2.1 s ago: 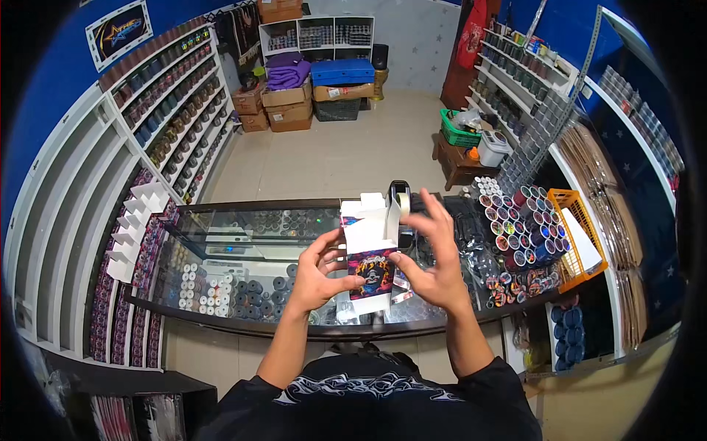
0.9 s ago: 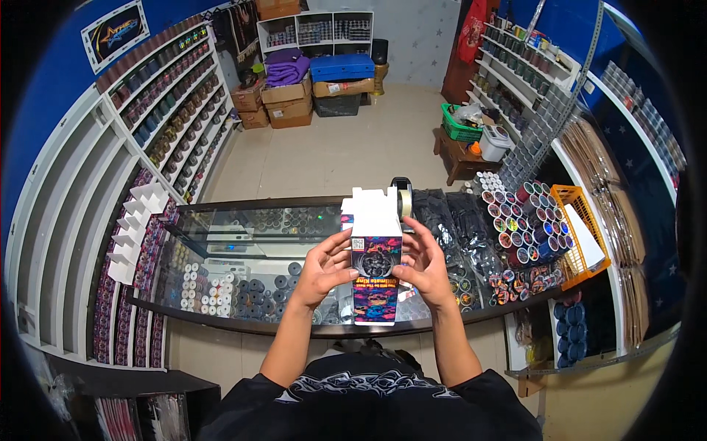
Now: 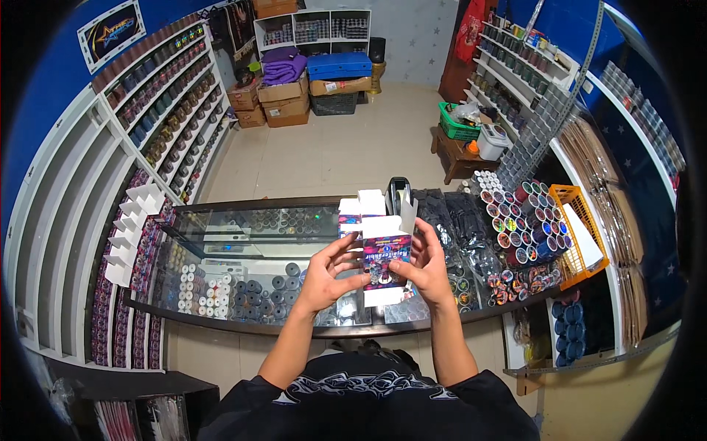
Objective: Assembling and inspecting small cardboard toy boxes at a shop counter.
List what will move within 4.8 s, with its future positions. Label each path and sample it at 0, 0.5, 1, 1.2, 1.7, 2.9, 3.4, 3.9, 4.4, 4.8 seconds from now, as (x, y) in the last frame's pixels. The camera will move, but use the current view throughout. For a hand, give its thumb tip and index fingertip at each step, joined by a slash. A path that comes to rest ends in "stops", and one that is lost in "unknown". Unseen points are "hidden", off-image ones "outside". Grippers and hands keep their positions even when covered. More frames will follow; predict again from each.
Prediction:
colorful printed cardboard toy box with white flaps: (386, 256) (375, 251) (373, 245) (371, 244) (372, 244) (372, 243) stops
left hand: (368, 279)/(354, 234) (370, 279)/(354, 234) (369, 276)/(351, 233) (370, 275)/(351, 231) (373, 273)/(354, 228) (369, 268)/(347, 225) (367, 270)/(345, 226) stops
right hand: (390, 264)/(407, 219) (392, 258)/(383, 237) (384, 254)/(378, 241) (384, 253)/(378, 242) (386, 248)/(383, 242) (397, 237)/(395, 228) (399, 238)/(395, 228) (402, 238)/(397, 230) (408, 239)/(405, 231) (389, 252)/(402, 219)

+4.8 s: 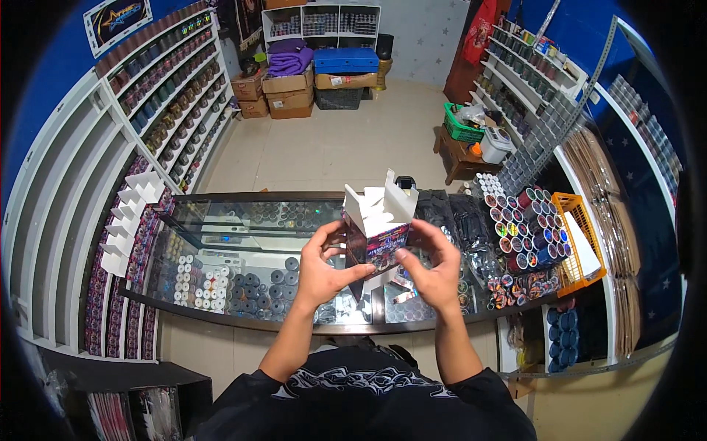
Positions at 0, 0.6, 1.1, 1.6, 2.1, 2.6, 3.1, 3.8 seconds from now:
colorful printed cardboard toy box with white flaps: (378, 237) (380, 252) (390, 281) (396, 282) (391, 260) (396, 252) (408, 279) (404, 286)
left hand: (371, 269)/(347, 223) (364, 269)/(354, 215) (371, 307)/(365, 237) (376, 308)/(372, 262) (386, 283)/(370, 241) (395, 284)/(385, 237) (386, 311)/(397, 271) (383, 317)/(391, 284)
right hand: (397, 252)/(410, 220) (396, 275)/(404, 220) (413, 302)/(418, 230) (420, 301)/(419, 259) (407, 273)/(414, 232) (395, 268)/(416, 228) (419, 298)/(416, 246) (424, 298)/(432, 252)

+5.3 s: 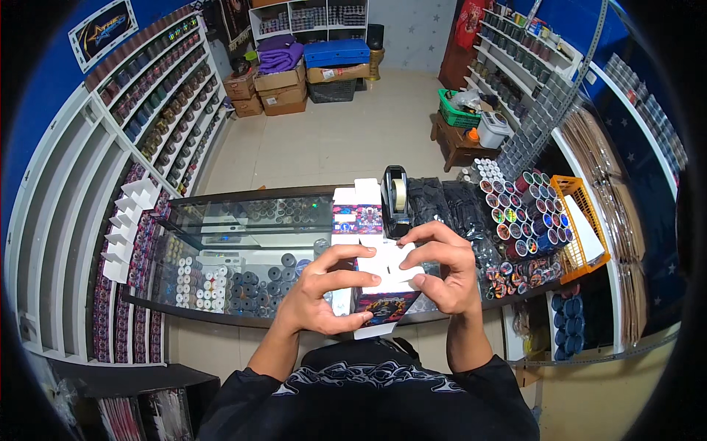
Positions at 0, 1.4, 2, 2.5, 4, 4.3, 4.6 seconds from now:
colorful printed cardboard toy box with white flaps: (388, 281) (383, 288) (378, 294) (373, 290) (364, 270) stops
left hand: (365, 312)/(378, 282) (363, 322)/(379, 292) (358, 326)/(377, 302) (357, 319)/(372, 288) (345, 275)/(348, 237) (350, 268)/(355, 247) (356, 267)/(360, 251)
right hand: (418, 283)/(407, 263) (420, 293)/(410, 262) (404, 304)/(395, 279) (390, 301)/(385, 272) (375, 277)/(376, 245) (373, 275)/(373, 252) (375, 270)/(374, 254)

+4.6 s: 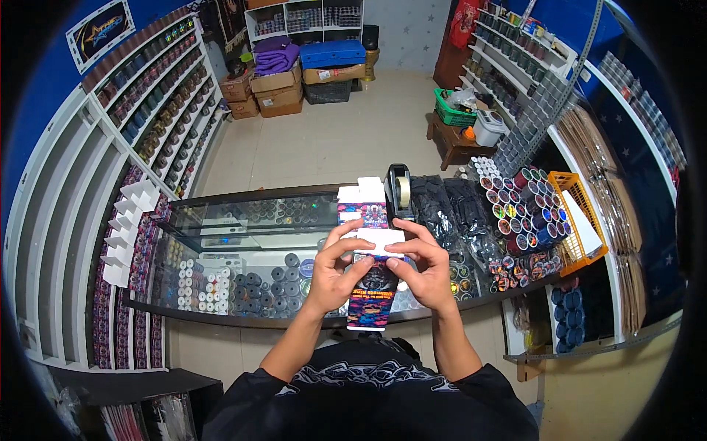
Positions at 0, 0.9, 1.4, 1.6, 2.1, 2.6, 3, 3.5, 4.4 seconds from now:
colorful printed cardboard toy box with white flaps: (377, 261) (388, 255) (384, 255) (383, 255) (387, 257) (381, 260) (389, 249) (388, 259) (392, 258)
left hand: (370, 261)/(373, 246) (375, 257)/(380, 247) (377, 257)/(381, 246) (378, 258)/(381, 249) (370, 262)/(374, 250) (368, 259)/(363, 221) (380, 261)/(369, 226) (368, 267)/(367, 227) (361, 249)/(360, 222)
right hand: (389, 264)/(387, 248) (398, 258)/(397, 243) (400, 258)/(398, 248) (392, 260)/(392, 249) (401, 260)/(400, 248) (404, 265)/(412, 218) (394, 254)/(409, 221) (414, 258)/(411, 226) (406, 262)/(402, 221)

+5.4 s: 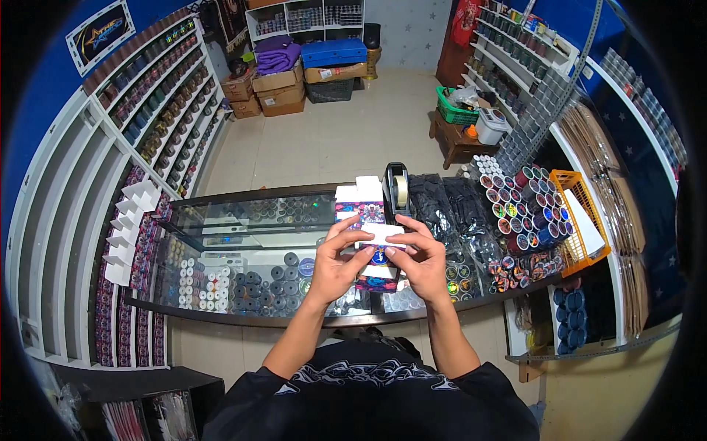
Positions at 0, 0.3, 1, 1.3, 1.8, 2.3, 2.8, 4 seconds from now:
colorful printed cardboard toy box with white flaps: (379, 256) (380, 252) (381, 254) (381, 253) (384, 259) (376, 247) (372, 261) (411, 255)
left hand: (371, 251)/(372, 236) (373, 250)/(374, 240) (369, 252)/(372, 242) (372, 250)/(374, 240) (369, 257)/(372, 242) (365, 257)/(357, 223) (359, 270)/(358, 233) (394, 281)/(393, 245)
right hand: (388, 252)/(387, 239) (390, 252)/(389, 241) (399, 252)/(395, 242) (393, 252)/(392, 243) (397, 252)/(394, 242) (394, 241)/(396, 221) (391, 259)/(392, 225) (426, 271)/(423, 242)

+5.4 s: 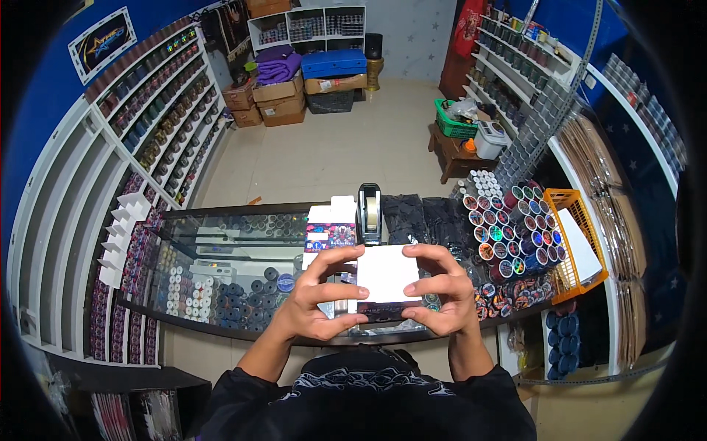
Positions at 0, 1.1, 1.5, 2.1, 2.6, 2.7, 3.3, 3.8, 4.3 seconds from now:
colorful printed cardboard toy box with white flaps: (388, 283) (356, 273) (354, 267) (358, 278) (350, 288) (352, 290) (355, 285) (350, 281) (326, 276)
left hand: (363, 319)/(368, 294) (334, 300)/(326, 252) (334, 290)/(324, 255) (339, 313)/(321, 255) (327, 319)/(329, 285) (326, 321)/(331, 287) (331, 320)/(339, 290) (330, 316)/(337, 289) (310, 311)/(310, 286)
right hand: (406, 314)/(410, 292) (378, 299)/(381, 253) (372, 301)/(382, 255) (376, 294)/(389, 242) (370, 319)/(372, 271) (369, 322)/(371, 278) (373, 322)/(373, 287) (371, 318)/(368, 283) (388, 256)/(386, 251)

